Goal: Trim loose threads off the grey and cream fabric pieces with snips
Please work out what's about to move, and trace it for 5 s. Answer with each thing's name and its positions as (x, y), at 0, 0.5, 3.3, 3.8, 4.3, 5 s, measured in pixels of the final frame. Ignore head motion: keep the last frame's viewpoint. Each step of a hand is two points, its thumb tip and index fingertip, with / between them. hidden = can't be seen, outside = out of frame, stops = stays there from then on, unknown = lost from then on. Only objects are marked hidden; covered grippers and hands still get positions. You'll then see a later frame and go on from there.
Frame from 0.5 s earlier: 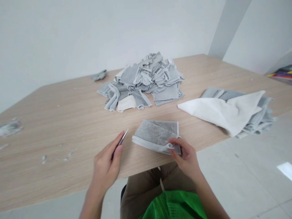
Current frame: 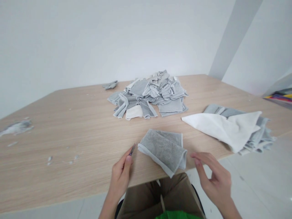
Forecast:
purple thread snips: (131, 151) (130, 152) hidden hidden (133, 159) (127, 158)
grey fabric piece with white edging: (163, 150) (162, 151) hidden hidden (238, 119) (238, 119)
folded grey fabric piece: hidden hidden (138, 89) (134, 80) (120, 75) (157, 131)
right hand: (196, 164)/(191, 158) (165, 146)/(166, 132) (143, 85)/(144, 82) (133, 71)/(136, 71) (106, 42)/(116, 49) (160, 115)/(160, 115)

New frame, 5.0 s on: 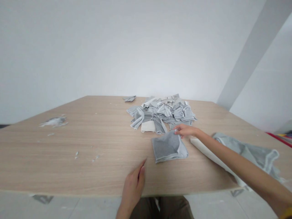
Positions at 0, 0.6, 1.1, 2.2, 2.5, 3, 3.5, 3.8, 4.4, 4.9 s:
purple thread snips: (142, 167) (143, 163) (151, 158) (184, 149) (181, 151) (182, 154) (182, 155) (182, 156) (180, 150) (182, 153)
left hand: (143, 169)/(146, 161) (144, 168)/(145, 160) (155, 159)/(154, 153) (183, 151)/(186, 148) (181, 153)/(184, 150) (182, 156)/(183, 151) (182, 158)/(184, 152) (182, 158)/(184, 153) (180, 153)/(183, 146) (182, 156)/(184, 149)
right hand: (174, 133)/(172, 133) (193, 153)/(183, 146) (190, 160)/(184, 155) (189, 156)/(185, 155) (188, 154)/(185, 154) (187, 153)/(186, 153) (189, 153)/(185, 152) (189, 152)/(185, 151) (189, 152)/(187, 152) (189, 150)/(187, 151)

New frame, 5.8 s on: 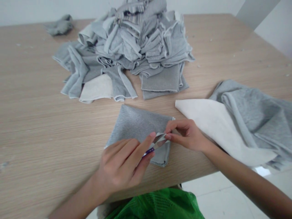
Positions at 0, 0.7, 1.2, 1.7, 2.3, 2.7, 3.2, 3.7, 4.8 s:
purple thread snips: (152, 148) (156, 142) (156, 144) (155, 142) (150, 137) (150, 143) (154, 141) (157, 142) (149, 139)
left hand: (149, 151)/(152, 137) (151, 147)/(157, 135) (152, 147)/(159, 135) (152, 147)/(160, 136) (147, 141)/(155, 130) (147, 145)/(154, 133) (151, 145)/(157, 133) (152, 146)/(158, 135) (148, 143)/(154, 131)

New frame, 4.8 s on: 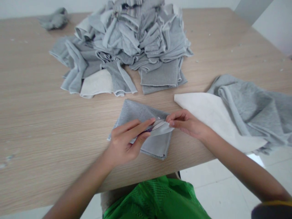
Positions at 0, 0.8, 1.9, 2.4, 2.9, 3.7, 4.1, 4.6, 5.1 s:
purple thread snips: (150, 129) (151, 132) (153, 131) (137, 124) (121, 108) (117, 102) (112, 102) (108, 101) (7, 146)
folded grey fabric piece: (141, 120) (140, 122) (140, 123) (145, 128) (143, 127) (138, 135) stops
left hand: (148, 133)/(154, 121) (150, 136)/(156, 123) (151, 136)/(157, 124) (139, 126)/(146, 115) (126, 113)/(126, 101) (118, 106)/(118, 93) (114, 105)/(113, 93) (108, 104)/(108, 93) (11, 152)/(8, 129)
right hand: (168, 126)/(167, 125) (167, 127)/(167, 127) (168, 127)/(167, 126) (169, 126)/(168, 126) (168, 126)/(168, 125) (181, 125)/(173, 129) (154, 131)/(152, 127) (152, 126)/(150, 129) (85, 121)/(92, 122)

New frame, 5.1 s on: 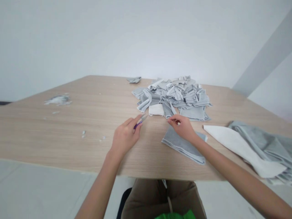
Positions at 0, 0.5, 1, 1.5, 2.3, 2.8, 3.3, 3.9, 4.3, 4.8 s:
purple thread snips: (140, 122) (78, 134) (68, 138) (66, 159) (139, 190) hidden hidden (189, 159) (189, 155) (191, 153)
folded grey fabric piece: (183, 144) (183, 144) (183, 144) (183, 144) (183, 144) (183, 144) (183, 144) (185, 138) stops
left hand: (141, 125)/(142, 116) (71, 142)/(78, 128) (68, 144)/(71, 132) (70, 161)/(69, 148) (145, 190)/(142, 173) unknown
right hand: (168, 121)/(167, 123) (119, 126)/(118, 128) (104, 130)/(101, 131) (105, 127)/(99, 125) (231, 156)/(222, 149) (224, 166)/(214, 159) (213, 163)/(208, 155) (204, 154)/(200, 153) (208, 153)/(203, 149) (209, 165)/(207, 162)

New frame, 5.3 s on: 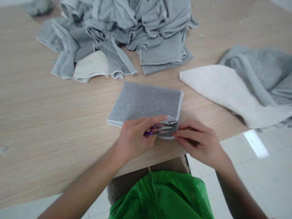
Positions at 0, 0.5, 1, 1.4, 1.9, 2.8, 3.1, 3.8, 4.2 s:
purple thread snips: (155, 130) (136, 110) (149, 132) (156, 135) (159, 136) (160, 138) (161, 137) stops
left hand: (153, 127)/(163, 118) (157, 121)/(156, 109) (161, 140)/(169, 128) (159, 139)/(166, 125) (163, 140)/(166, 129) (164, 140)/(167, 134) (165, 140)/(167, 135) (165, 138)/(166, 135) (165, 140)/(166, 137)
right hand: (178, 138)/(171, 138) (174, 135)/(170, 136) (176, 134)/(172, 134) (176, 134)/(173, 135) (178, 134)/(176, 135) stops

